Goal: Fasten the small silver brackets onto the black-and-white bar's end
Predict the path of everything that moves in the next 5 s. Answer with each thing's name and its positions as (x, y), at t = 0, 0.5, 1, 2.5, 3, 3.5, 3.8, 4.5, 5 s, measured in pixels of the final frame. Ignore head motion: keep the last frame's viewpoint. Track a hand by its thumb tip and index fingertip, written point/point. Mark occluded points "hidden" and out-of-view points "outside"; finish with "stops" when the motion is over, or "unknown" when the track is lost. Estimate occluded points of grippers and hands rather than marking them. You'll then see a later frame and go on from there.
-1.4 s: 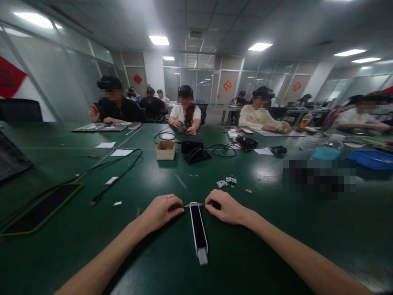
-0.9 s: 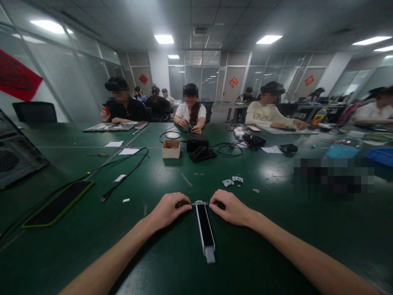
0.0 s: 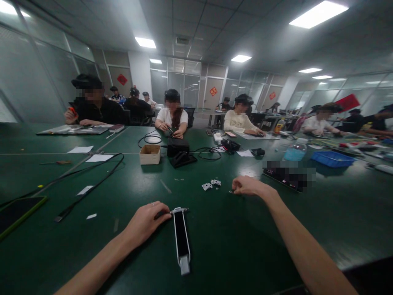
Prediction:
right hand: (237, 193)/(235, 192) (235, 194)/(235, 195) (228, 184)/(228, 187) (190, 207)/(188, 208) (189, 212)/(188, 213) stops

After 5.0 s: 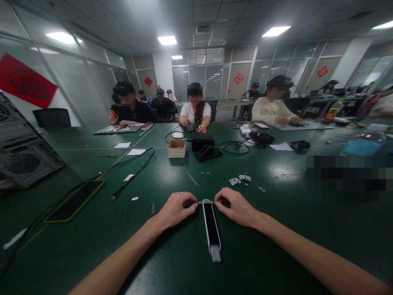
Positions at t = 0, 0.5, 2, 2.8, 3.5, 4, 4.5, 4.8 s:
small silver bracket: (235, 181) (235, 181) (192, 203) (193, 205) stops
small silver bracket: (245, 178) (245, 178) (245, 178) (245, 178) (245, 178) (244, 177) (224, 186) (215, 199)
left hand: (196, 206)/(197, 206) (198, 204)/(200, 205) (194, 197)/(194, 197) (194, 199)/(195, 201) (195, 202)/(198, 204) (195, 205)/(196, 205) stops
right hand: (217, 203)/(215, 204) (219, 199)/(219, 197) (219, 204)/(218, 203) (218, 204)/(216, 204) (218, 204)/(216, 204) (241, 177)/(241, 176) (229, 189)/(229, 190) (219, 202)/(218, 202)

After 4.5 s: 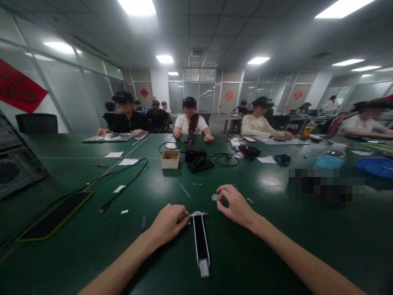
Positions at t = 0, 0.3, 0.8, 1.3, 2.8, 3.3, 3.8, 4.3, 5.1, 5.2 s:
small silver bracket: (216, 197) (207, 211) (211, 214) (211, 215) (210, 217) stops
right hand: (220, 201)/(220, 202) (211, 214)/(210, 214) (211, 219)/(205, 212) (208, 221)/(205, 213) (238, 188)/(237, 189) (212, 210)/(211, 213) (211, 212)/(209, 214) (211, 216)/(208, 216) stops

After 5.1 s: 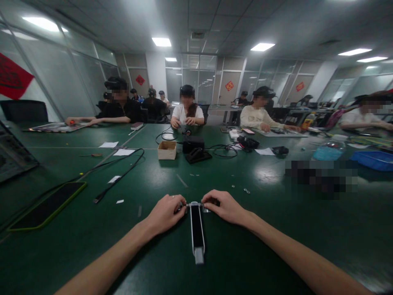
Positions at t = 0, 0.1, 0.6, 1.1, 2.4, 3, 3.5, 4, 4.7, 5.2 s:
left hand: (185, 208)/(186, 207) (185, 207)/(186, 208) (184, 203)/(184, 203) (184, 200)/(181, 199) (192, 208)/(197, 206) (184, 208)/(183, 207) (184, 208)/(185, 208) (184, 208)/(186, 206) (186, 207)/(187, 205) (185, 207)/(188, 203)
right hand: (206, 206)/(203, 204) (205, 206)/(202, 203) (245, 190)/(248, 188) (248, 189)/(247, 186) (197, 209)/(196, 204) (206, 207)/(205, 206) (205, 207)/(204, 207) (206, 207)/(205, 206) (205, 206)/(205, 207) (233, 187)/(230, 184)

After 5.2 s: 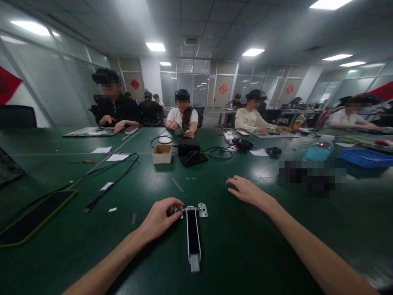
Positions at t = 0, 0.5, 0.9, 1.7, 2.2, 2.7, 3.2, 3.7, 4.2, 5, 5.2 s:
tiny silver nut: (228, 189) (205, 205) (201, 208) hidden hidden hidden hidden hidden hidden hidden hidden
right hand: (229, 189)/(226, 186) (208, 207)/(206, 206) (205, 211)/(202, 208) (203, 211)/(202, 209) (203, 209)/(202, 210) (203, 212)/(202, 210) stops

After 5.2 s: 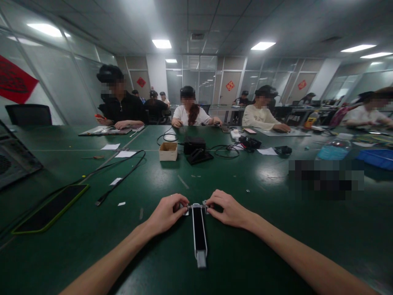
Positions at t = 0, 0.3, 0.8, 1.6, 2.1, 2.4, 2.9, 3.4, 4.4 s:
tiny silver nut: (247, 191) (247, 191) (247, 191) (247, 191) (246, 189) (245, 189) (200, 209) (197, 211) hidden
left hand: (186, 209)/(188, 207) (186, 209)/(189, 206) (186, 209)/(189, 206) (186, 209)/(189, 206) (186, 209)/(189, 204) (183, 205)/(186, 200) (195, 211)/(197, 212) (198, 213)/(199, 213) (186, 210)/(186, 209)
right hand: (209, 210)/(206, 208) (209, 209)/(208, 207) (209, 209)/(208, 208) (210, 210)/(207, 206) (233, 187)/(235, 184) (245, 189)/(247, 192) (205, 213)/(201, 212) (202, 215)/(197, 212) (209, 209)/(208, 208)

